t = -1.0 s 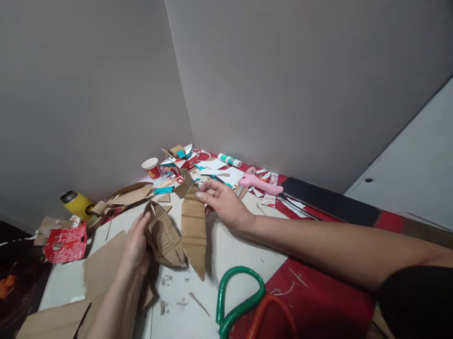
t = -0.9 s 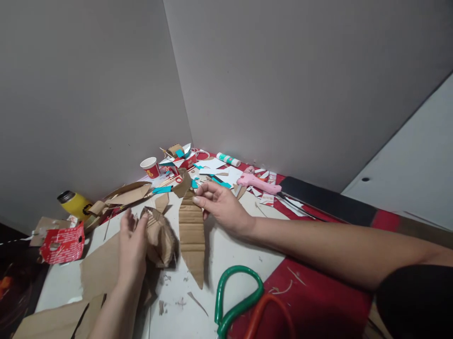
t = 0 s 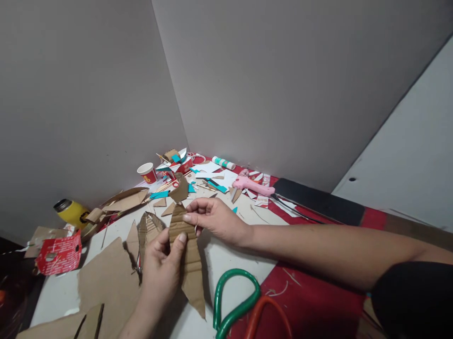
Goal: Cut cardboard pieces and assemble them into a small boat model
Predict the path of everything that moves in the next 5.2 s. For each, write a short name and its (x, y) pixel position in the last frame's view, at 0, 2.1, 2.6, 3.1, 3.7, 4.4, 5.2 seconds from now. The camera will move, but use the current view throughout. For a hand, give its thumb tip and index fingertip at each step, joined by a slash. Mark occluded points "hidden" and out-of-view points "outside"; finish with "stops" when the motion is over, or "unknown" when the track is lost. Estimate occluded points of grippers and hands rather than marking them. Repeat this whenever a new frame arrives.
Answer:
leaf-shaped cardboard piece: (189, 258) (138, 254) (143, 255) (147, 258) (154, 263) (157, 274) (162, 273)
scissors with orange and green handles: (245, 312) (191, 257) (195, 259) (198, 259) (199, 260) (201, 262) (203, 264)
left hand: (190, 234)/(190, 224) (120, 233)/(115, 224) (125, 234)/(125, 229) (128, 234)/(128, 227) (133, 231)/(133, 215) (133, 231)/(138, 223) (142, 232)/(142, 214)
right hand: (181, 219)/(188, 219) (187, 284)/(191, 270) (192, 282)/(196, 275) (193, 278)/(199, 277) (190, 281)/(197, 277) unknown

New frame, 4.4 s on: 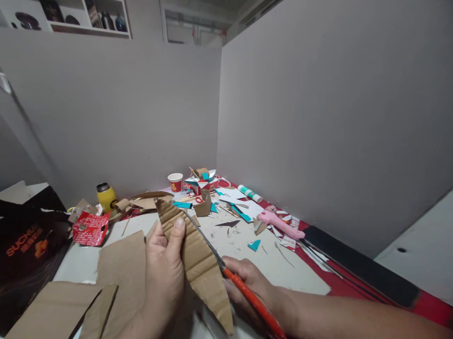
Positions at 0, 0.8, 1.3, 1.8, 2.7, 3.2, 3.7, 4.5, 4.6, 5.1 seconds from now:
leaf-shaped cardboard piece: (197, 261) (200, 263) (189, 232) (217, 228) (175, 217) (176, 219) (177, 220) (178, 226) (178, 226) (187, 232)
scissors with orange and green handles: (227, 271) (228, 273) (247, 240) (272, 211) (233, 239) (225, 257) (224, 258) (225, 262) (223, 262) (225, 258)
left hand: (184, 218)/(184, 214) (192, 222)/(186, 209) (176, 212)/(172, 210) (215, 233)/(203, 218) (179, 207)/(174, 194) (180, 208)/(174, 198) (181, 210)/(174, 200) (176, 204)/(173, 197) (178, 206)/(172, 195) (185, 212)/(181, 201)

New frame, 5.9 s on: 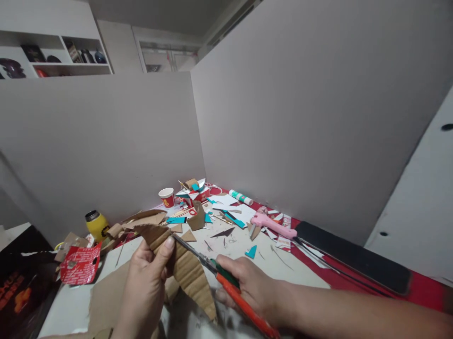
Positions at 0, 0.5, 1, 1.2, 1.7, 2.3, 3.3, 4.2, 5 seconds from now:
leaf-shaped cardboard piece: (180, 261) (181, 265) (182, 274) (182, 273) (184, 274) (189, 275) (220, 244) (216, 271) (212, 283)
scissors with orange and green handles: (219, 273) (220, 276) (221, 277) (223, 279) (222, 280) (224, 270) (250, 213) (234, 216) (227, 250)
left hand: (174, 236)/(170, 223) (169, 235)/(165, 224) (169, 235)/(159, 220) (170, 236)/(158, 220) (176, 240)/(170, 224) (167, 240)/(163, 231) (206, 256)/(207, 244) (202, 288)/(205, 268) (192, 248)/(186, 247)
right hand: (214, 294)/(227, 285) (215, 299)/(230, 289) (215, 299)/(229, 283) (217, 303)/(230, 288) (216, 308)/(228, 290) (216, 291)/(231, 285) (227, 229)/(229, 238) (222, 229)/(227, 244) (221, 276)/(231, 263)

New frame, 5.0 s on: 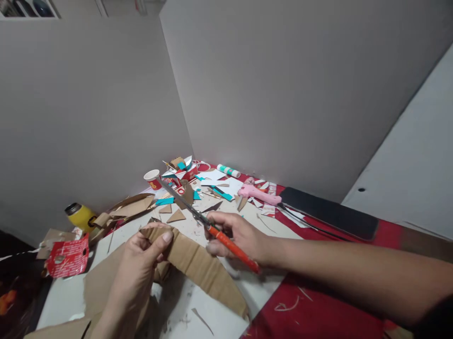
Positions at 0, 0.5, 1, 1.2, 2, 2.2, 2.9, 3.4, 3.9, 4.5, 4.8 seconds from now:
leaf-shaped cardboard piece: (195, 263) (175, 269) (175, 273) (173, 276) (164, 284) (162, 284) (166, 278) (171, 273) (168, 278) (167, 258) (164, 238)
scissors with orange and green handles: (210, 229) (210, 248) (212, 249) (212, 248) (209, 246) (208, 246) (207, 235) (206, 242) (207, 241) (213, 211) (212, 213)
left hand: (172, 233)/(168, 232) (145, 233)/(140, 230) (147, 237)/(138, 230) (147, 240)/(137, 235) (147, 243)/(140, 243) (147, 244)/(141, 238) (139, 232)/(141, 228) (146, 234)/(145, 231) (143, 236)/(143, 227) (134, 223)/(130, 218) (134, 222)/(129, 220)
right hand: (203, 257)/(215, 240) (203, 275)/(213, 261) (206, 277)/(221, 260) (206, 274)/(223, 257) (204, 265)/(224, 251) (203, 264)/(222, 250) (201, 256)/(215, 242) (202, 268)/(216, 247) (202, 265)/(221, 244) (203, 228)/(219, 231) (207, 235)/(213, 249)

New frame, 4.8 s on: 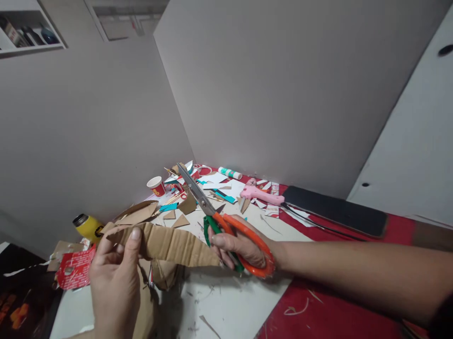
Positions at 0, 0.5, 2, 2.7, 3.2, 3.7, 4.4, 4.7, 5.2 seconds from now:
cardboard boat hull: (163, 271) (163, 271) (163, 271) (164, 279) (170, 278) (173, 276) (162, 272) (163, 273) (164, 267)
leaf-shaped cardboard piece: (168, 245) (177, 243) (159, 239) (171, 263) (178, 267) (180, 267) (170, 272) (172, 273) (173, 267)
scissors with orange and green handles: (214, 218) (220, 207) (197, 256) stops
left hand: (139, 230)/(133, 228) (157, 239)/(152, 221) (143, 235)/(141, 230) (161, 254)/(166, 247) (162, 255)/(169, 251) unknown
right hand: (209, 240)/(217, 253) (211, 233)/(213, 229) (156, 217)/(158, 218) (166, 243)/(174, 237) (172, 246)/(173, 239) (174, 240)/(172, 235) (173, 243)/(166, 240) (174, 242)/(166, 240) (171, 234)/(165, 236)

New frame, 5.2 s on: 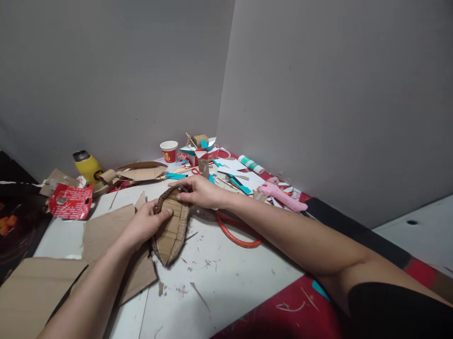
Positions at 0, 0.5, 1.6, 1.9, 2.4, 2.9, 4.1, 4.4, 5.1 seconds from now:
cardboard boat hull: (171, 227) (161, 208) (160, 205) (177, 217) (184, 191) (184, 194) (184, 192) (184, 190) (186, 184)
leaf-shaped cardboard piece: (171, 229) (161, 208) (161, 207) (177, 220) (182, 193) (181, 194) (180, 191) (180, 189) (182, 183)
left hand: (179, 211)/(177, 206) (165, 198)/(162, 194) (166, 195)/(162, 191) (182, 203)/(178, 193) (180, 205)/(181, 202) (183, 207)/(182, 197) (181, 201)/(179, 200) stops
right hand: (177, 198)/(169, 198) (174, 210)/(172, 212) (175, 184)/(179, 183) (172, 190)/(171, 191) (182, 169)/(183, 173) (181, 171)/(176, 171) (184, 170)/(178, 170) (185, 168)/(179, 166) (188, 163)/(181, 159)

